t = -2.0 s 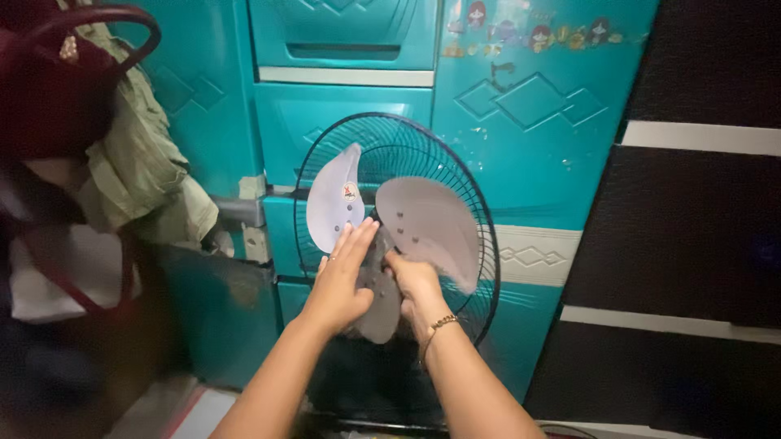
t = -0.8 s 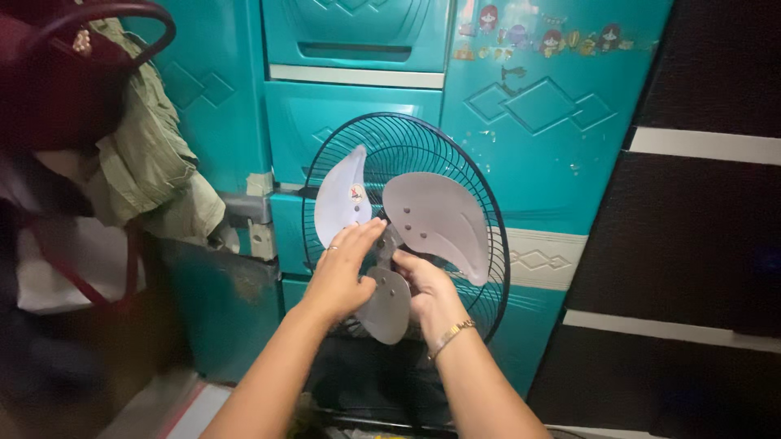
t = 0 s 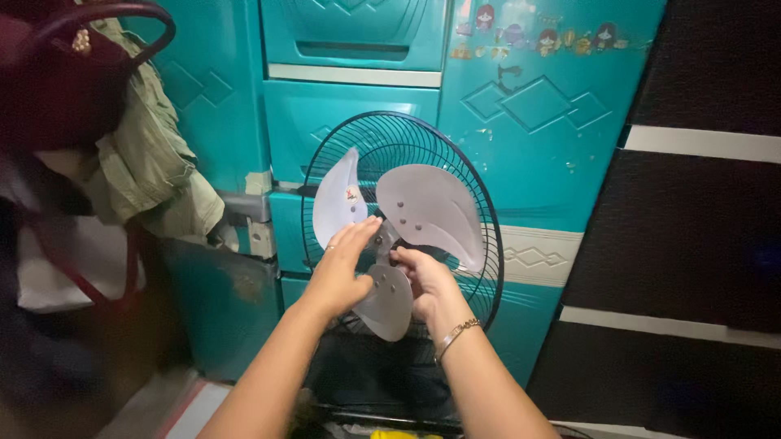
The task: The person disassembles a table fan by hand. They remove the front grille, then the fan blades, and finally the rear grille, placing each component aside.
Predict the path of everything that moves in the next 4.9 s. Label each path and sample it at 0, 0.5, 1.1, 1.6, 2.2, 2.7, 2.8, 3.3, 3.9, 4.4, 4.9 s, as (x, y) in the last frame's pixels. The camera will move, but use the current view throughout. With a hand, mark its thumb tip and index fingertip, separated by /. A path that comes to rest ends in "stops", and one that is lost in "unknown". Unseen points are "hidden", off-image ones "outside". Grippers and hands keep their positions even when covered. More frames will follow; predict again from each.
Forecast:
left hand: (363, 279)/(377, 221) (362, 281)/(377, 221) (363, 280)/(376, 221) (365, 279)/(377, 222) (360, 270)/(369, 222) (360, 280)/(372, 225) (359, 281)/(371, 225) (360, 282)/(371, 225) (368, 277)/(370, 227) (385, 248)/(370, 237) (377, 244)/(374, 246)
right hand: (398, 245)/(396, 252) (389, 245)/(392, 256) (391, 245)/(394, 241) (386, 248)/(393, 248) (398, 245)/(392, 254) (390, 244)/(387, 248) (393, 242)/(391, 247) (396, 242)/(394, 250) (407, 249)/(406, 254) (422, 247)/(422, 243) (427, 279)/(426, 269)

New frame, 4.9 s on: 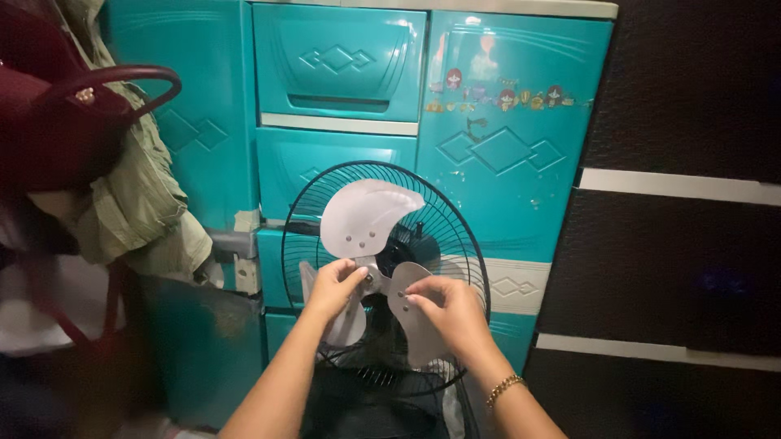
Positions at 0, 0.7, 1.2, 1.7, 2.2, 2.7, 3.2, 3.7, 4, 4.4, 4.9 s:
grey three-blade fan propeller: (371, 276) (387, 280) (382, 283) (384, 277) (386, 266) (385, 269) (385, 270) (384, 269) (387, 269) (387, 269) (382, 282)
left hand: (366, 270)/(364, 272) (390, 283)/(377, 280) (383, 288)/(380, 285) (385, 279)/(384, 278) (391, 289)/(391, 285) (399, 301)/(399, 290) (354, 277)/(342, 260) (381, 285)/(371, 267) (386, 282)/(379, 271) (392, 286)/(381, 275) (376, 293)/(384, 277)
right hand: (412, 297)/(411, 289) (438, 266)/(434, 260) (429, 255)/(426, 249) (434, 234)/(431, 227) outside/(485, 438) outside (416, 294)/(428, 267) (387, 278)/(406, 270) (389, 279)/(410, 271) (392, 279)/(405, 269) (420, 271)/(424, 252)

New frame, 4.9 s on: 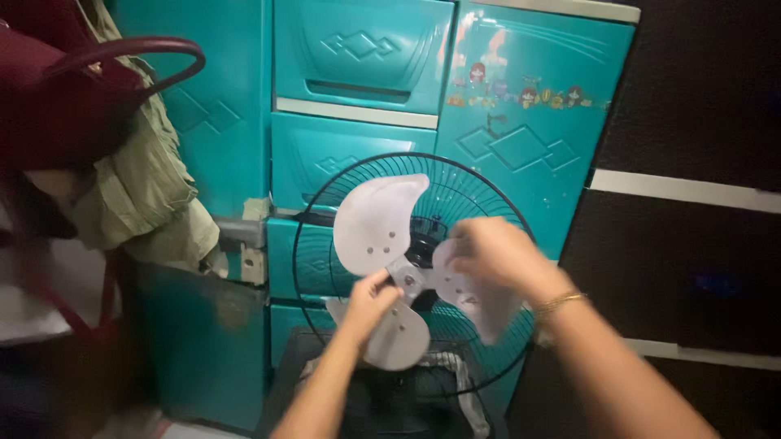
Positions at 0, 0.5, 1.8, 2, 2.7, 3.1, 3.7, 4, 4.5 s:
grey three-blade fan propeller: (408, 279) (402, 282) (429, 272) (430, 270) (425, 269) (426, 269) (420, 275) (420, 273) (416, 279)
left hand: (402, 291)/(409, 275) (405, 284)/(406, 284) (435, 317)/(438, 273) (419, 288)/(454, 252) (429, 277)/(434, 269) (425, 302)/(416, 244) (384, 200)/(418, 145) (372, 210)/(421, 146) (403, 187)/(417, 152)
right hand: (453, 270)/(456, 251) (470, 264)/(479, 226) (512, 252)/(505, 233) (513, 253)/(506, 234) (518, 254)/(520, 230) (436, 294)/(449, 253) (417, 280)/(435, 273) (416, 276)/(435, 272) (392, 286)/(415, 261)

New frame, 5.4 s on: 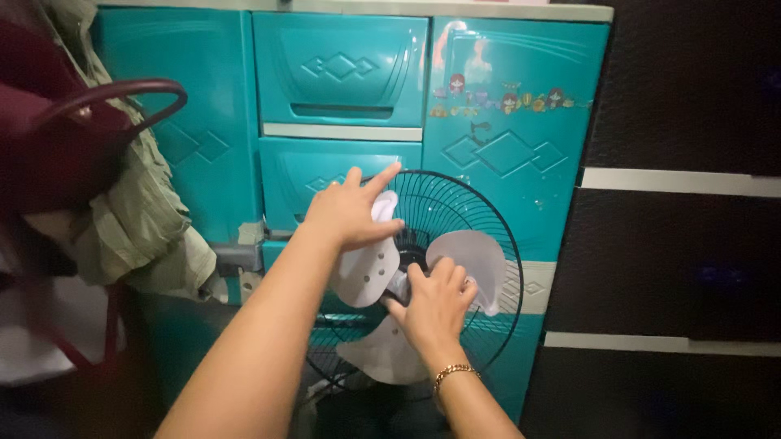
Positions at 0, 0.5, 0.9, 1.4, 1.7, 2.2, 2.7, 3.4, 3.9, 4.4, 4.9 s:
left hand: (397, 228)/(396, 165) (396, 221)/(395, 162) (398, 228)/(402, 161) (395, 227)/(393, 162) (386, 223)/(394, 163) (387, 224)/(396, 163) (386, 230)/(394, 165) (377, 237)/(394, 165) stops
right hand: (388, 302)/(412, 274) (403, 304)/(411, 271) (405, 314)/(407, 278) (402, 311)/(419, 265) (390, 273)/(458, 255) (389, 301)/(389, 281) (397, 314)/(408, 254) (406, 291)/(427, 282) (413, 292)/(421, 278) (421, 286)/(428, 251) (415, 320)/(424, 316)

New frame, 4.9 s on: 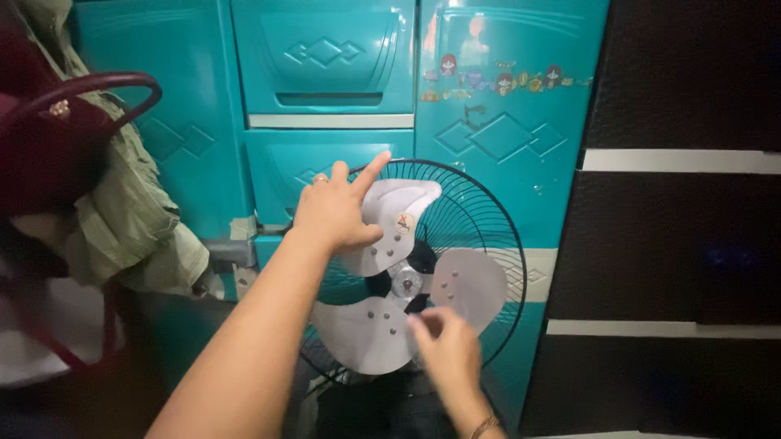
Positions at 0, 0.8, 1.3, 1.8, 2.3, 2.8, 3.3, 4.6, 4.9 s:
left hand: (370, 233)/(383, 151) (389, 228)/(388, 151) (411, 293)/(434, 257) (400, 296)/(353, 279) (414, 285)/(407, 276) (407, 286)/(394, 282) (401, 298)/(401, 286) (297, 210)/(282, 205) (289, 224)/(292, 241)
right hand: (410, 320)/(420, 315) (452, 337)/(453, 336) (485, 297)/(516, 268) (503, 252)/(557, 197) (483, 203)/(474, 185) (481, 200)/(475, 183) (489, 217)/(475, 192) (485, 234)/(488, 222) (477, 236)/(485, 223)

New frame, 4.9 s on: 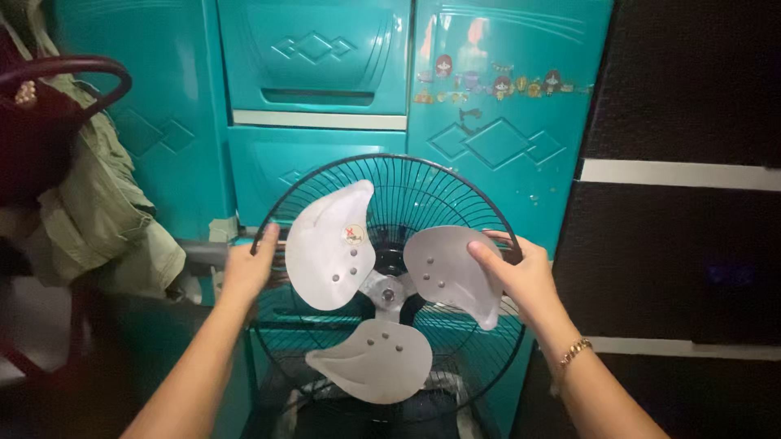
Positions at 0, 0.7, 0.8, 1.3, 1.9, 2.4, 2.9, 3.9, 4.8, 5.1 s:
grey three-blade fan propeller: (387, 294) (385, 313) (384, 316) (395, 341) (391, 341) (399, 347) (405, 355) (392, 333) (391, 321) (394, 324)
black table fan with rear wire grille: (389, 282) (385, 283) (384, 287) (407, 306) (393, 318) (407, 331) (418, 341) (397, 309) (388, 298) (392, 298)
left hand: (277, 226)/(281, 244) (238, 218)/(263, 225) (285, 201)/(290, 166) (385, 206)/(382, 199) (401, 206)/(385, 203) (415, 220)/(394, 217) (423, 275)/(396, 237) (395, 255)/(377, 233) (391, 227)/(375, 219) (391, 230)/(375, 222)
right hand: (473, 245)/(482, 231) (480, 280)/(495, 244) (478, 281)/(495, 245) (393, 373)/(402, 317) (399, 336)/(393, 320) (407, 347)/(403, 331) (419, 380)/(445, 366) (386, 355)/(392, 317) (375, 315)/(449, 291) (387, 316)/(454, 278)

